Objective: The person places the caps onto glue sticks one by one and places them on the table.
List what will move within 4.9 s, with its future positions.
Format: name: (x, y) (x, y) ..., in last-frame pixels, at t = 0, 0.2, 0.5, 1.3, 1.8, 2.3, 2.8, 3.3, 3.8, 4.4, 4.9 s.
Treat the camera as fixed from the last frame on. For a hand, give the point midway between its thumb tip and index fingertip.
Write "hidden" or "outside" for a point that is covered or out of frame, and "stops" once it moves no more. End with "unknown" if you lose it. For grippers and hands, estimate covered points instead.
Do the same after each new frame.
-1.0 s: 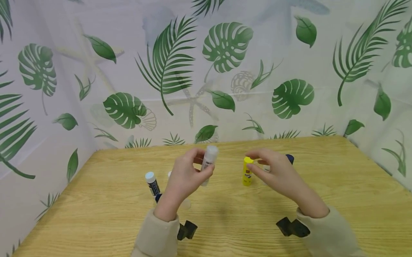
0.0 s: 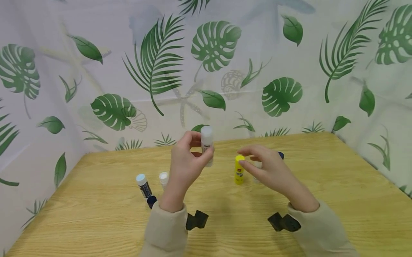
white glue stick: (207, 146) (212, 150) (217, 157) (222, 169) (220, 173) stops
left hand: (216, 143) (220, 147) (225, 152) (229, 166) (226, 168) (226, 167) (226, 168) (224, 157) (214, 153) (187, 163) (180, 169)
right hand: (242, 157) (243, 156) (242, 159) (240, 166) (238, 167) (238, 168) stops

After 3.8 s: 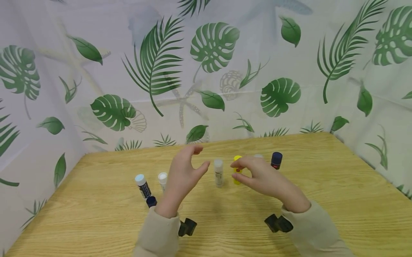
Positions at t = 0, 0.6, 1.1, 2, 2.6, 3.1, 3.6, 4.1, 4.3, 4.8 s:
white glue stick: (164, 181) (164, 181) (164, 181) (166, 186) (161, 172) (157, 166) (155, 165) (158, 167) stops
left hand: (213, 153) (186, 163) (179, 169) (178, 174) (173, 161) (173, 163) (171, 162) (175, 165) stops
right hand: (235, 169) (235, 169) (235, 169) (233, 171) (231, 169) (218, 164) (191, 166) (186, 180) (184, 185) (182, 196)

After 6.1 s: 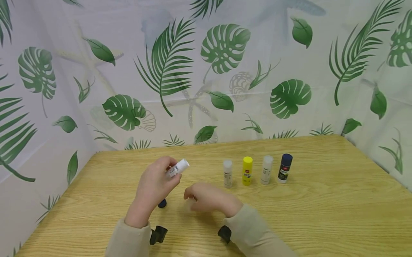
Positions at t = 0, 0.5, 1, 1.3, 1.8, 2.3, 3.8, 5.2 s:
white glue stick: (177, 169) (178, 170) (179, 170) (182, 172) (185, 173) (186, 174) (187, 174) (189, 179)
translucent glue stick cap: (189, 203) (195, 183) (200, 168) (199, 167) (198, 168) (198, 169) (194, 170) (195, 165)
left hand: (187, 167) (188, 168) (190, 169) (191, 170) (193, 172) (195, 173) (197, 172) (201, 170)
right hand: (197, 196) (202, 178) (208, 165) (207, 165) (207, 166) (206, 166) (204, 164) (204, 161)

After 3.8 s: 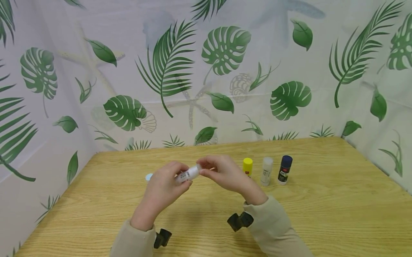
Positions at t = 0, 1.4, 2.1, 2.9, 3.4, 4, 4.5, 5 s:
white glue stick: (187, 175) (189, 180) (199, 168) (208, 161) (206, 172) (206, 178) stops
translucent glue stick cap: (194, 171) (195, 166) (201, 156) (209, 151) (207, 163) (206, 169) stops
left hand: (197, 173) (201, 171) (208, 162) (217, 157) (214, 166) (213, 171) (213, 171) (209, 169)
right hand: (205, 165) (204, 162) (219, 161) (238, 170) (242, 180) (239, 186) stops

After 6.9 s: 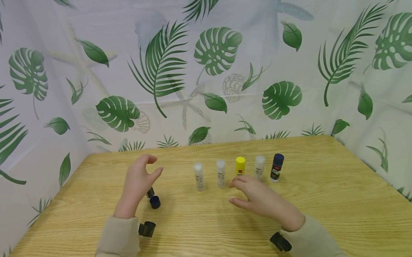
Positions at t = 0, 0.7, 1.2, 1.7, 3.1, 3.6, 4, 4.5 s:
navy glue stick with pale tip: (150, 191) (150, 191) (147, 186) (146, 186) (146, 169) (150, 165) stops
left hand: (170, 162) (161, 169) (161, 181) (160, 183) (161, 169) (164, 166) (163, 165) (162, 163)

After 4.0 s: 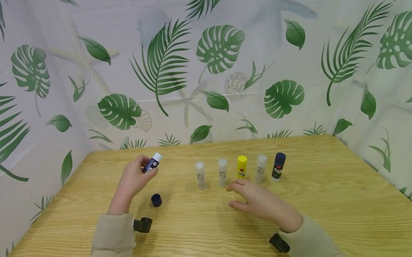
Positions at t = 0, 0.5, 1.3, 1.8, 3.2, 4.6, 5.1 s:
navy glue stick with pale tip: (152, 163) (150, 162) (151, 161) (149, 163) (138, 158) (143, 161) (145, 162)
left hand: (165, 163) (164, 161) (165, 160) (162, 161) (154, 157) (158, 159) (161, 160)
right hand: (232, 192) (231, 193) (231, 193) (227, 192) (169, 181) (167, 202) (169, 197)

